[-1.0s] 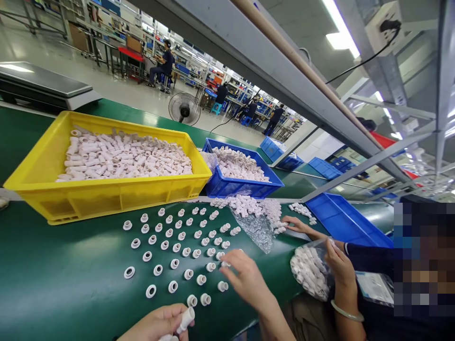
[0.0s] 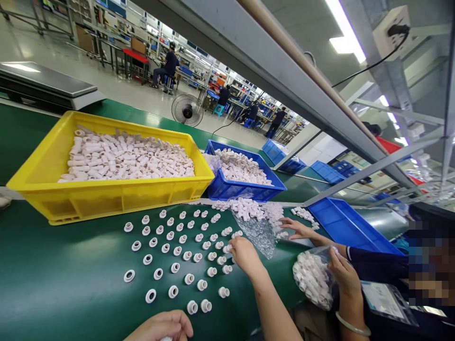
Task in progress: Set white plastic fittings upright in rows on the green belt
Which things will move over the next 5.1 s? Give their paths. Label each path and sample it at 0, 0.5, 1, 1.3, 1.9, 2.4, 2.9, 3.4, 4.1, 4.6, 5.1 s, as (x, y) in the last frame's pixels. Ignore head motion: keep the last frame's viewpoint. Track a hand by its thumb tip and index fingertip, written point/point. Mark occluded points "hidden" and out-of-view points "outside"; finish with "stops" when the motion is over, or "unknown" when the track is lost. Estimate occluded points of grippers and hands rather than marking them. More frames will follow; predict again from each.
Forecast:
handful of white plastic fittings: outside outside outside outside (171, 339) outside outside outside (158, 340) outside outside
white plastic fitting: hidden hidden hidden (215, 257) (227, 231) stops
white plastic fitting: hidden hidden hidden hidden (174, 334) (175, 333) (175, 330) (221, 234) (215, 234) stops
right hand: (233, 248)/(231, 249) (229, 248)/(228, 244) outside/(160, 339) (219, 259)/(213, 254) (229, 240)/(225, 238) (226, 241)/(226, 244) outside/(178, 319) (225, 235)/(221, 233) (222, 233)/(220, 236) (196, 265)/(194, 262) (170, 324)/(166, 315)

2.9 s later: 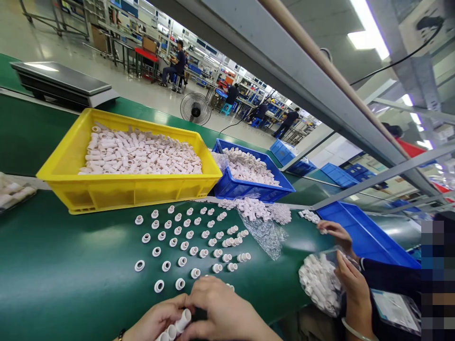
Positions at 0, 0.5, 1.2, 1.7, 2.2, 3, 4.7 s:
handful of white plastic fittings: (171, 332) (168, 331) (167, 329) (161, 333) (164, 331) (168, 327) (173, 317)
white plastic fitting: (183, 320) (228, 233) (221, 232) stops
white plastic fitting: hidden hidden hidden (163, 327) (167, 320) (214, 219) (222, 216)
left hand: (184, 319)/(189, 316) (188, 302)/(194, 323) (188, 300)/(193, 322) (183, 285)/(189, 312) unknown
right hand: (184, 334)/(186, 311) (232, 234)/(227, 231) (228, 232)/(226, 234) (203, 261)/(201, 258) (179, 314)/(174, 306) (218, 220)/(217, 221) (171, 318)/(174, 301)

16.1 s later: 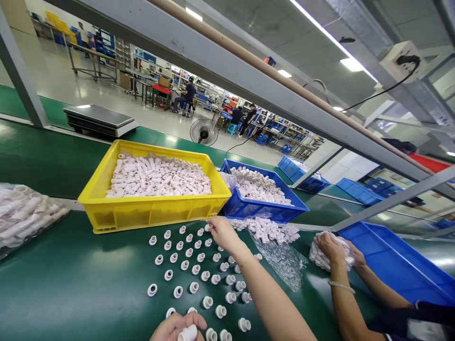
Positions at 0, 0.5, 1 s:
right hand: (211, 228)/(207, 225) (206, 228)/(204, 229) (195, 300)/(196, 285)

